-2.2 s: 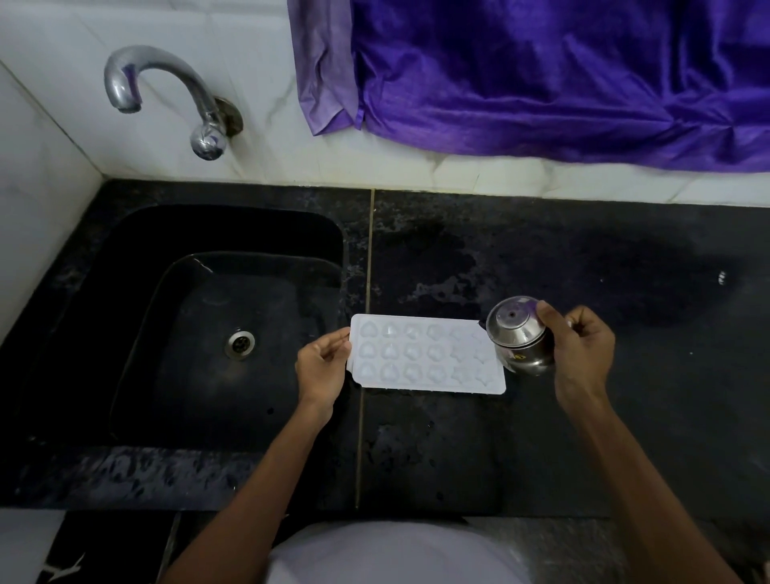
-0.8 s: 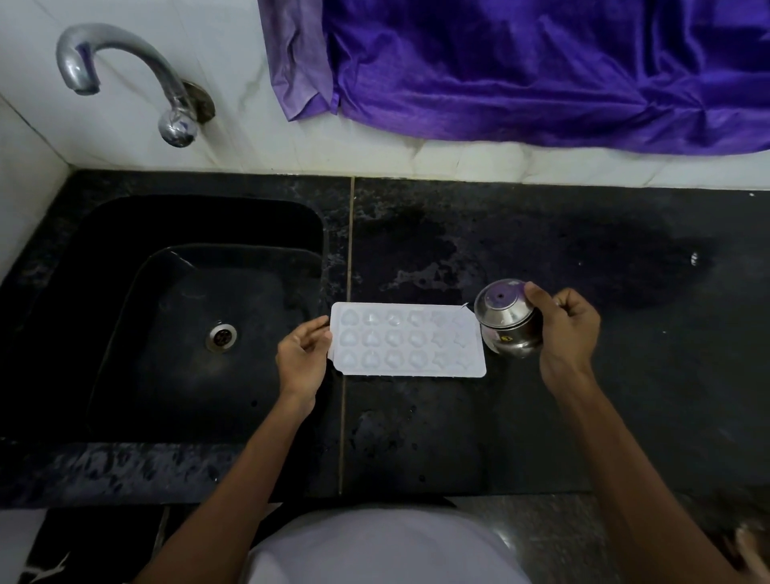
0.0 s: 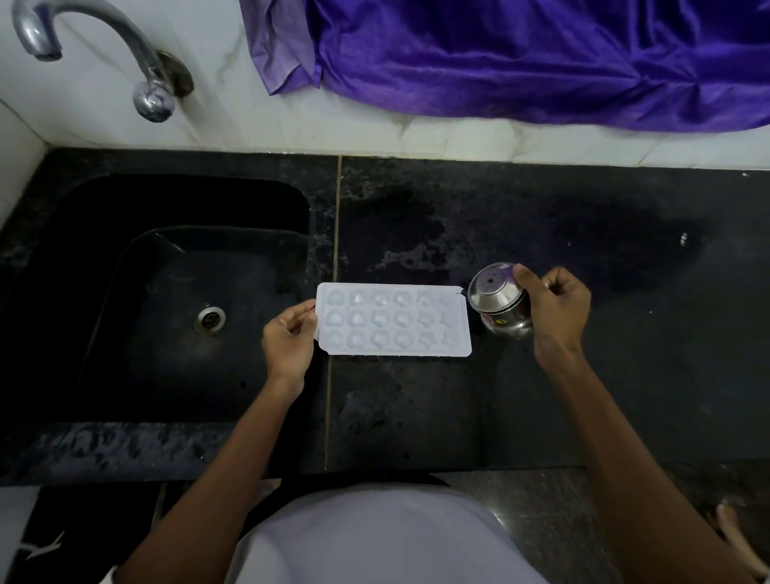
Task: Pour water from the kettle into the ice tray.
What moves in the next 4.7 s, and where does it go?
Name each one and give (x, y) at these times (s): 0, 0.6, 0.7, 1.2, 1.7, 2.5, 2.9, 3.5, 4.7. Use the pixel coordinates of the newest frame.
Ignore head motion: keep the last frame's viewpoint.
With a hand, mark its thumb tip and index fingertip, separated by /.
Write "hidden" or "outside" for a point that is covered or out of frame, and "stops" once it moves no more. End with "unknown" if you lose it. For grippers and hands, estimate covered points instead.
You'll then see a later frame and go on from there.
small steel kettle with lid: (502, 299) (502, 300) (503, 301) (506, 316) (505, 321) (495, 320) (486, 315) (483, 311) (455, 307)
right hand: (520, 268)/(543, 293) (521, 269)/(545, 296) (523, 270)/(548, 297) (527, 285)/(553, 313) (522, 290)/(546, 317) (514, 288)/(539, 315) (502, 284)/(526, 311) (499, 280)/(523, 307) (468, 273)/(494, 298)

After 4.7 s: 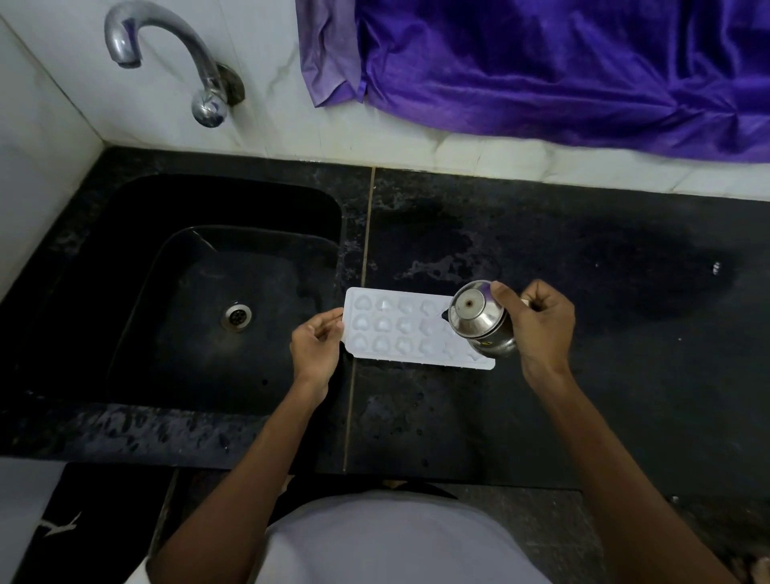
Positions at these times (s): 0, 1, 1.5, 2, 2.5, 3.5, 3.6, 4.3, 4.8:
small steel kettle with lid: (484, 318) (487, 314) (469, 312) (463, 310) (463, 309) (445, 303) (440, 304) stops
right hand: (498, 285)/(524, 311) (503, 283)/(527, 308) (485, 277)/(513, 304) (473, 277)/(500, 303) (472, 276)/(500, 300) (458, 268)/(486, 292) (452, 269)/(478, 292) (441, 266)/(469, 291) (444, 267)/(473, 293)

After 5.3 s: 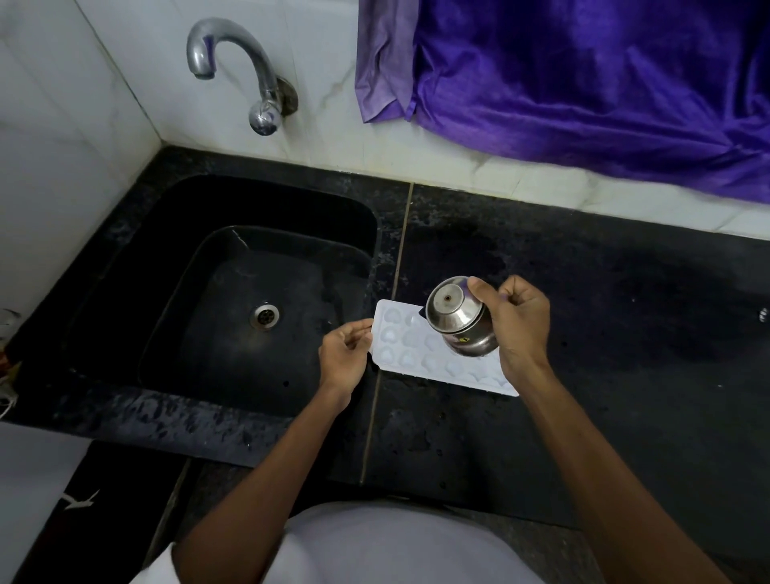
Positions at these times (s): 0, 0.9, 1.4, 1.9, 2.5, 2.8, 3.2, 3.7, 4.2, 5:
small steel kettle with lid: (461, 315) (437, 318) (447, 322) (444, 339) (434, 340) (433, 341) (450, 336) (457, 344) (460, 345) (491, 351)
right hand: (474, 281)/(503, 306) (437, 283)/(469, 307) (459, 288)/(489, 312) (447, 306)/(480, 333) (435, 307)/(468, 332) (433, 307)/(469, 333) (458, 303)/(487, 326) (458, 313)/(491, 339) (460, 313)/(494, 341) (500, 317)/(531, 348)

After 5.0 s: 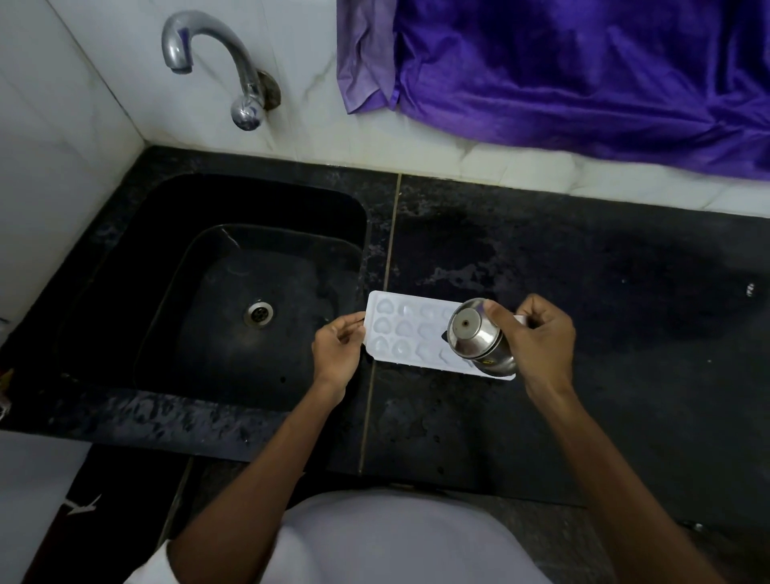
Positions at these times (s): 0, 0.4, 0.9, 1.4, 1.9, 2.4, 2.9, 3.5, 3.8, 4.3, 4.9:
small steel kettle with lid: (482, 336) (482, 338) (480, 337) (495, 337) (502, 347) (502, 347) (505, 346) (531, 351) (532, 353) (528, 352) (539, 353)
right hand: (490, 302)/(521, 331) (487, 307)/(519, 335) (484, 304)/(518, 332) (508, 306)/(534, 334) (507, 318)/(540, 348) (506, 317)/(539, 348) (512, 316)/(544, 347) (545, 321)/(574, 354) (541, 323)/(571, 357) (537, 321)/(567, 355) (559, 322)/(585, 354)

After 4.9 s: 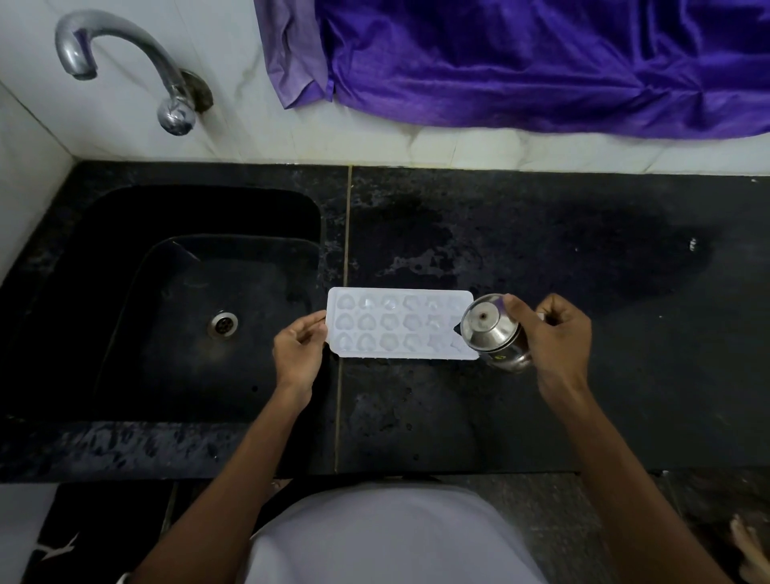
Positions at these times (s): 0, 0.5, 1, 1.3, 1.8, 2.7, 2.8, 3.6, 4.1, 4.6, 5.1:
small steel kettle with lid: (496, 330) (518, 333) (515, 332) (514, 333) (513, 333) (487, 306) (464, 293) (359, 234) (359, 221) stops
left hand: (325, 325)/(329, 313) (324, 327)/(329, 315) (323, 327)/(327, 314) (322, 326)/(327, 314) (323, 327)/(328, 315) (323, 296)/(327, 284) (356, 274)/(362, 261) (324, 223)/(324, 214) (329, 211)/(330, 206) (332, 213)/(329, 208) (315, 299)/(319, 289)
right hand: (511, 297)/(537, 325) (533, 301)/(562, 329) (525, 303)/(552, 332) (525, 303)/(554, 331) (522, 303)/(551, 332) (527, 269)/(542, 291) (506, 257)/(524, 278) (388, 218)/(385, 233) (385, 204)/(382, 210) (384, 211)/(381, 214) (464, 296)/(462, 287)

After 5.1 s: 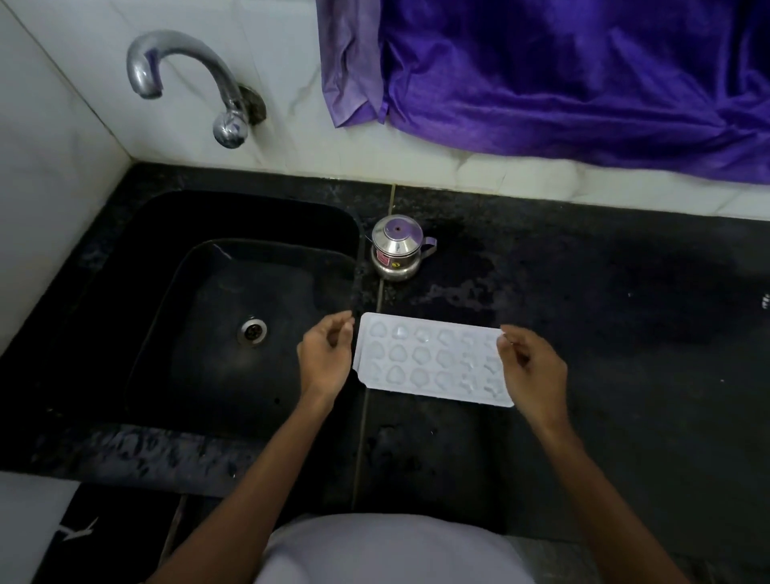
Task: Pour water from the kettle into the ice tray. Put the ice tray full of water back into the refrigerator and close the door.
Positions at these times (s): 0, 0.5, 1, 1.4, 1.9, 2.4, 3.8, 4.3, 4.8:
white plastic ice tray: (433, 359) (434, 360) (431, 360) (392, 361) (263, 422) (172, 535) outside outside hidden
left hand: (348, 324)/(352, 314) (353, 343)/(354, 332) (352, 348)/(352, 339) (303, 369)/(301, 359) (149, 493)/(146, 480) outside outside unknown
right hand: (504, 340)/(502, 329) (518, 360)/(509, 357) (513, 360)/(506, 353) (474, 343)/(464, 335) (339, 363)/(326, 359) (230, 433)/(212, 443) outside outside unknown

